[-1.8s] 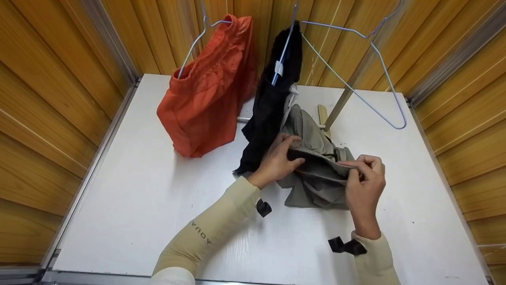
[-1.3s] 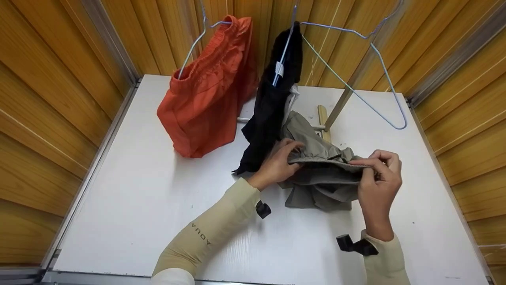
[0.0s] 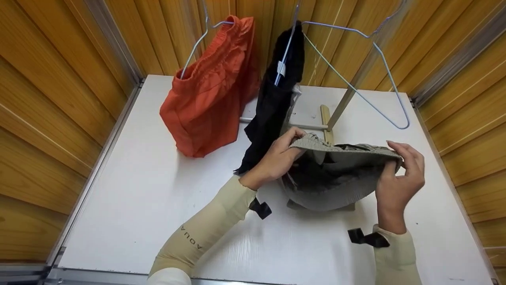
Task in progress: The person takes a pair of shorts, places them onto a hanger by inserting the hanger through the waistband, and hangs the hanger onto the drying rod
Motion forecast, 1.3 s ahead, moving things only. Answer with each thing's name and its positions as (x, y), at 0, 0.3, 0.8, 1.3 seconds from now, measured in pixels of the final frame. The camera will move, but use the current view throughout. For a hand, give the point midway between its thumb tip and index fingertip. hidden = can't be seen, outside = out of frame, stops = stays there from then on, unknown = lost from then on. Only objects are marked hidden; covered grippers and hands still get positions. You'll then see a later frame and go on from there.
left hand: (309, 145) (310, 145) (301, 141) (281, 134)
right hand: (396, 150) (390, 151) (379, 155) (409, 149)

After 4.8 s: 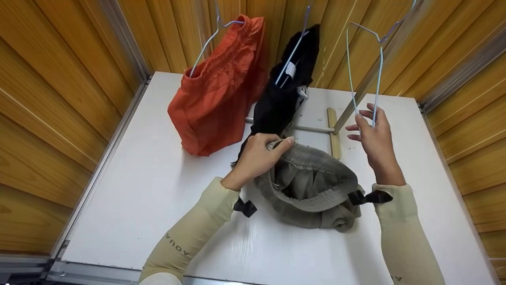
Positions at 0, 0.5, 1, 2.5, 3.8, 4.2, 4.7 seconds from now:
blue wire hanger: (367, 70) (370, 70) (376, 63) (400, 74) (384, 112) (386, 125) (390, 136)
left hand: (292, 150) (291, 150) (288, 149) (289, 147) (291, 142) (288, 139) (286, 136)
right hand: (367, 111) (372, 107) (375, 108) (405, 138) (415, 177) (423, 187) (436, 195)

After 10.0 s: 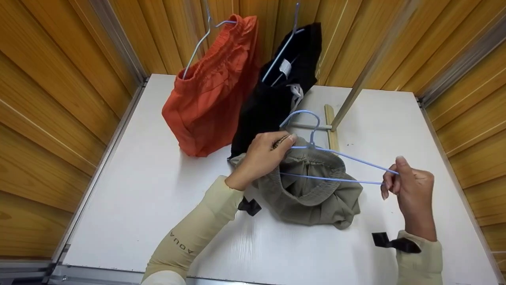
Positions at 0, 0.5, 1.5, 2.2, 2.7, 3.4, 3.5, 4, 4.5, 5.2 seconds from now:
blue wire hanger: (311, 160) (307, 160) (298, 159) (294, 157) (292, 157) (292, 157) (292, 156) (291, 155) (289, 153) (285, 151)
left hand: (298, 146) (299, 148) (300, 153) (295, 149) (294, 149) (293, 149) (293, 148) (292, 147) (290, 146) (288, 145)
right hand: (402, 179) (399, 179) (385, 170) (357, 176) (348, 170) (341, 167) (340, 167) (343, 167) (355, 166) (376, 161)

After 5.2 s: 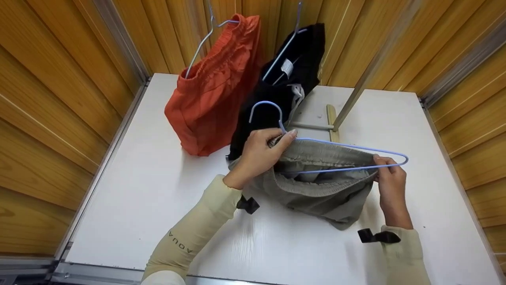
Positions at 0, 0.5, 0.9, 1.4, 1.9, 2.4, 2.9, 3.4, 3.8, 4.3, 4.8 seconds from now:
blue wire hanger: (287, 150) (288, 152) (289, 153) (291, 155) (292, 157) (295, 159) (292, 156) (289, 154) (292, 157) (297, 157) (316, 152)
left hand: (289, 145) (293, 146) (292, 148) (294, 151) (294, 152) (296, 155) (293, 150) (291, 148) (292, 150) (297, 153) (292, 149)
right hand: (378, 161) (394, 157) (401, 154) (395, 152) (391, 152) (386, 151) (380, 152) (368, 162) (361, 166) (366, 165) (386, 166)

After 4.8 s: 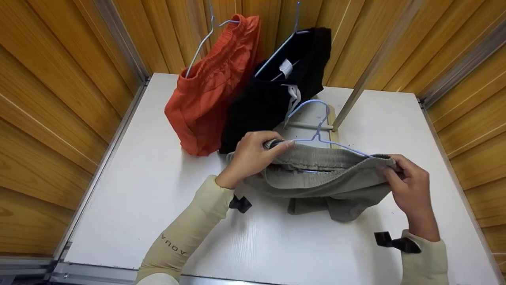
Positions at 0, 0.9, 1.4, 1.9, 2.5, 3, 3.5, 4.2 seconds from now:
olive-gray shorts: (324, 179) (349, 176) (372, 177) (376, 168) (371, 158) (371, 138) (366, 126) (355, 120)
blue wire hanger: (316, 152) (357, 150) (384, 145) (398, 126) (401, 109) (417, 81) (407, 63) (389, 52)
left hand: (292, 149) (295, 146) (298, 138) (294, 140) (294, 142) (293, 143) (292, 147) (282, 159)
right hand: (385, 166) (433, 172) (466, 172) (476, 174) (455, 165) (455, 146) (442, 127) (422, 108)

